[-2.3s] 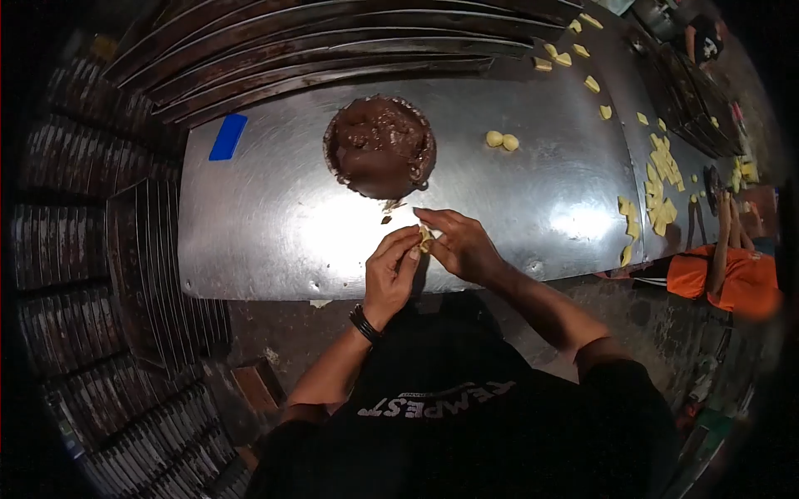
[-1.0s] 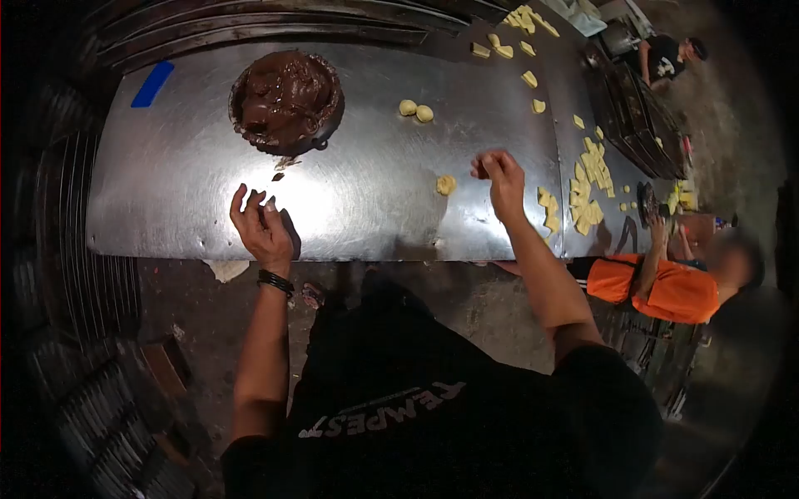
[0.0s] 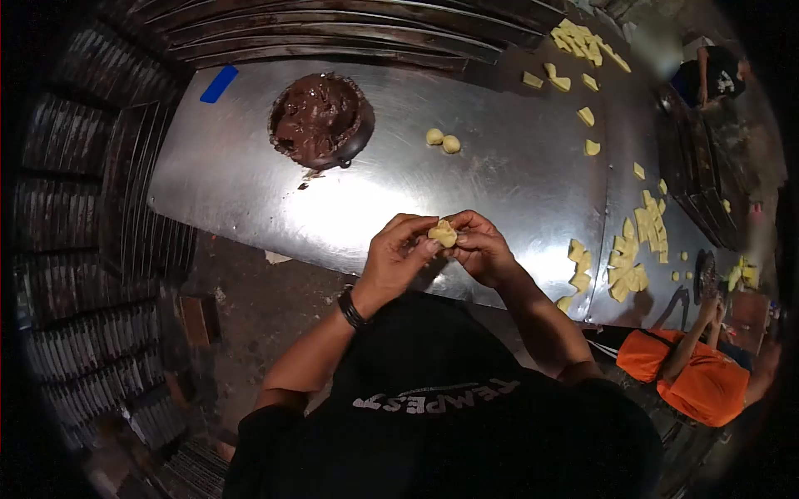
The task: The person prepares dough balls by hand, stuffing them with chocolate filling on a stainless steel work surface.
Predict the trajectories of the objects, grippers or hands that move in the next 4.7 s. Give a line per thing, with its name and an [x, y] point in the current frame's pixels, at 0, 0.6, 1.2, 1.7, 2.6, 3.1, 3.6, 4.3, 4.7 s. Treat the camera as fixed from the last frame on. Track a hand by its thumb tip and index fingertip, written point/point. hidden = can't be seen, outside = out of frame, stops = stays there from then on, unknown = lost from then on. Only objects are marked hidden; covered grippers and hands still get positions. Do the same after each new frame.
chocolate-filled dough ball: [442, 233] [421, 230] [476, 232] [473, 201] [466, 143] [440, 126] stops
yellow dough piece: [592, 147] [592, 147] [592, 147] [592, 147] [592, 147] [592, 147] [562, 142] [318, 249] [318, 138]
left hand: [430, 240]/[432, 221] [396, 231]/[405, 215] [366, 226]/[368, 209] [286, 223]/[281, 213] [259, 204]/[262, 197] [266, 246]/[267, 234] [408, 184]/[409, 172] [290, 205]/[316, 196] [244, 209]/[256, 205]
right hand: [463, 238]/[451, 224] [425, 228]/[423, 220] [476, 261]/[474, 253] [480, 198]/[477, 193] [459, 130]/[463, 132] [555, 119]/[554, 114] [564, 143]/[568, 137] [312, 255]/[306, 214] [331, 160]/[313, 144]

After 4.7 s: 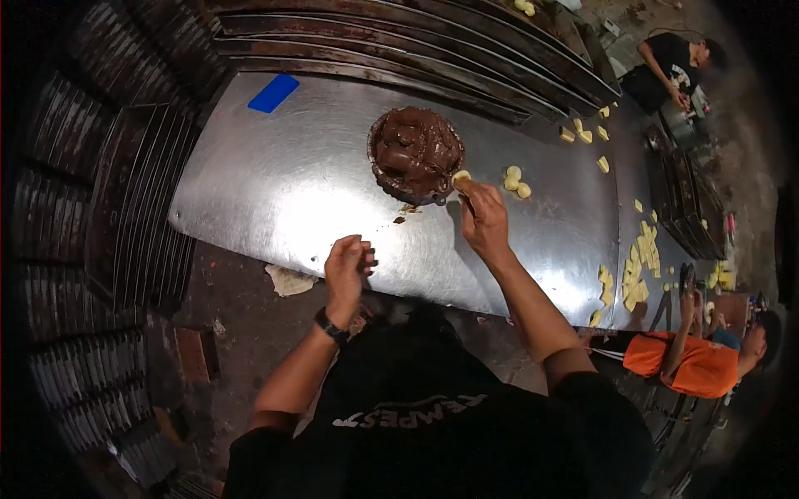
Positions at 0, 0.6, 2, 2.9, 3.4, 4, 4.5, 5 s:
yellow dough piece: [461, 178] [455, 237] [427, 244] [505, 240] [531, 238] [531, 203] [530, 177] [519, 177]
left hand: [355, 240]/[361, 237] [369, 227]/[388, 227] [421, 259]/[425, 238] [389, 241]/[373, 230] [394, 245]/[379, 233] [405, 245]/[388, 233] [397, 245]/[384, 234] [398, 247]/[385, 235]
right hand: [466, 200]/[459, 183] [477, 240]/[459, 221] [435, 258]/[433, 240] [515, 273]/[508, 266] [526, 234]/[526, 226] [519, 260]/[521, 249] [526, 159]/[521, 173] [518, 167]/[520, 169]

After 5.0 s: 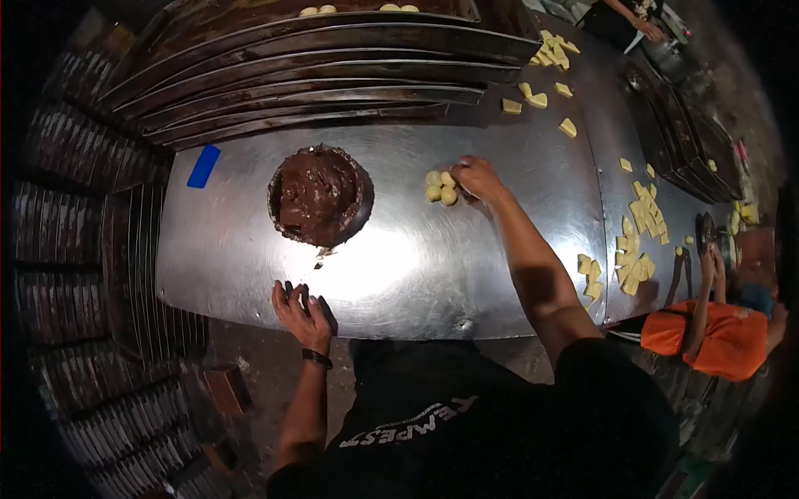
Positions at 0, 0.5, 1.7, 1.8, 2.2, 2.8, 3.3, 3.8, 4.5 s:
round yellow dough ball: [433, 193] [433, 193] [433, 193] [433, 193] [434, 202] [251, 173] [130, 66] [141, 70] [141, 70]
round yellow dough ball: [448, 196] [448, 196] [448, 196] [448, 196] [448, 203] [260, 181] [138, 69] stops
chocolate-filled dough ball: [433, 180] [433, 180] [433, 180] [433, 180] [436, 191] [250, 152] [132, 58] [148, 63] [148, 63]
yellow dough piece: [448, 180] [450, 181] [470, 162] [465, 168] [445, 189] [241, 148] [137, 59] hidden hidden
left hand: [310, 298]/[300, 287] [300, 311]/[302, 298] [423, 142]/[437, 168] [423, 144]/[434, 170] [417, 159]/[437, 186] [177, 236]/[189, 223] [219, 297]/[210, 277] [199, 280]/[202, 266] [578, 268]/[578, 248]
right hand: [442, 169]/[454, 168] [455, 182]/[455, 178] [457, 162]/[465, 162] [442, 170]/[447, 171] [447, 191]/[443, 179] [236, 171]/[245, 135] [118, 55]/[135, 50] [194, 141]/[203, 137] [583, 311]/[597, 303]

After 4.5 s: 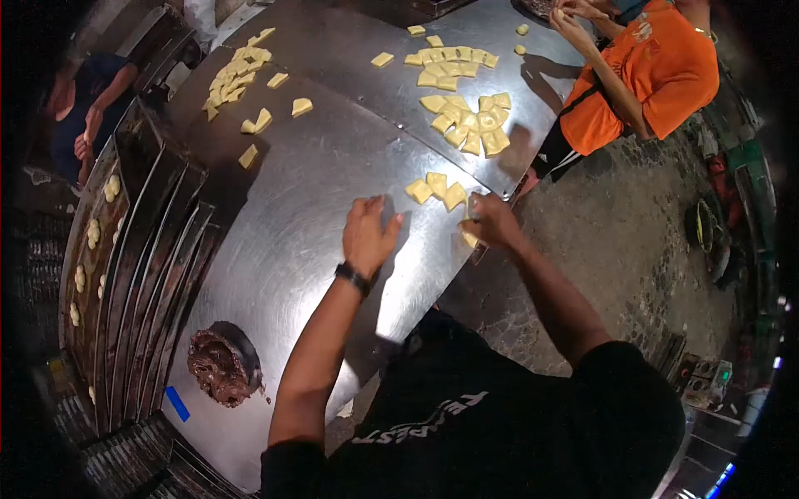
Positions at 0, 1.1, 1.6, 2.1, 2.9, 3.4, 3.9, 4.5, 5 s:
yellow dough piece: [471, 236] [306, 235] [319, 334] [285, 400] [261, 385] [269, 353] [244, 372] [244, 355] [305, 380]
left hand: [397, 217]/[382, 200] [283, 305]/[272, 301] [280, 341]/[278, 338] [267, 420]/[264, 410] [279, 451]/[281, 446] [271, 429]/[273, 416] [251, 445]/[253, 440] [229, 411]/[236, 388] [285, 401]/[285, 395]
right hand: [463, 225]/[474, 199] [309, 227]/[307, 220] [319, 335]/[303, 318] [287, 407]/[271, 404] [262, 393]/[249, 388] [267, 366]/[256, 356] [244, 384]/[236, 379] [237, 360]/[222, 358] [310, 381]/[292, 374]

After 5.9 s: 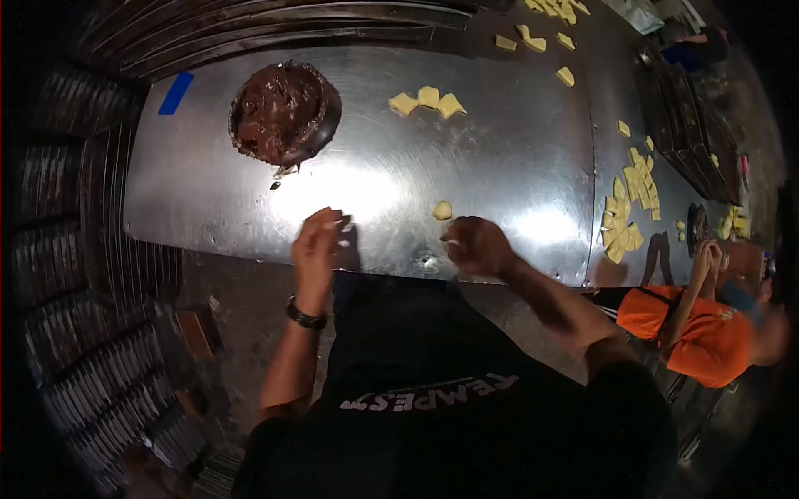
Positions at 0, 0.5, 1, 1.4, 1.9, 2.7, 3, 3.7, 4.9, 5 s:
yellow dough piece: [442, 211] [445, 206] [447, 201] [411, 156] stops
yellow dough piece: [451, 106] [451, 106] [451, 106] [451, 106] [443, 160] [270, 142] [282, 151] [340, 145] [293, 158] [307, 162]
left hand: [331, 223]/[337, 214] [289, 234]/[296, 223] [264, 223]/[275, 214] [273, 233]/[281, 221] [376, 205]/[375, 192] [218, 225]/[225, 216] [207, 230]/[214, 224] [231, 233]/[242, 217] [268, 181]/[279, 155] [291, 183]/[303, 159]
right hand: [458, 239]/[449, 237] [445, 166]/[440, 155] [440, 196]/[447, 187] [424, 138]/[435, 113] [443, 163]/[446, 149] [277, 164]/[259, 148] [286, 168]/[276, 152] [341, 146]/[337, 129] [302, 167]/[283, 136] [324, 173]/[314, 138]

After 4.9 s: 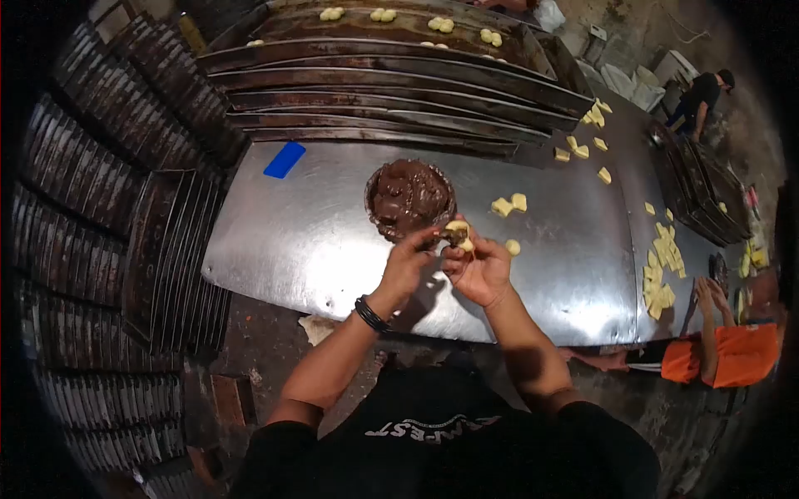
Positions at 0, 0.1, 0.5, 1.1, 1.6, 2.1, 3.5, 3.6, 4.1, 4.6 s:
yellow dough piece: [458, 235] [469, 240] [472, 280] [431, 286] [505, 262] [490, 287] hidden hidden [559, 265] [535, 233]
left hand: [432, 251]/[439, 232] [460, 253]/[467, 236] [466, 286]/[462, 274] [428, 299]/[431, 279] [504, 286]/[513, 265] [494, 295]/[484, 282] [431, 294]/[419, 284] [428, 295]/[416, 285] [431, 302]/[423, 290] [482, 232]/[494, 239]
right hand: [477, 240]/[459, 216] [485, 248]/[474, 222] [483, 283]/[472, 266] [440, 289]/[435, 278] [511, 269]/[507, 256] [506, 288]/[488, 279] [535, 284]/[530, 271] [549, 297]/[542, 284] [552, 259]/[558, 252] [527, 234]/[527, 231]

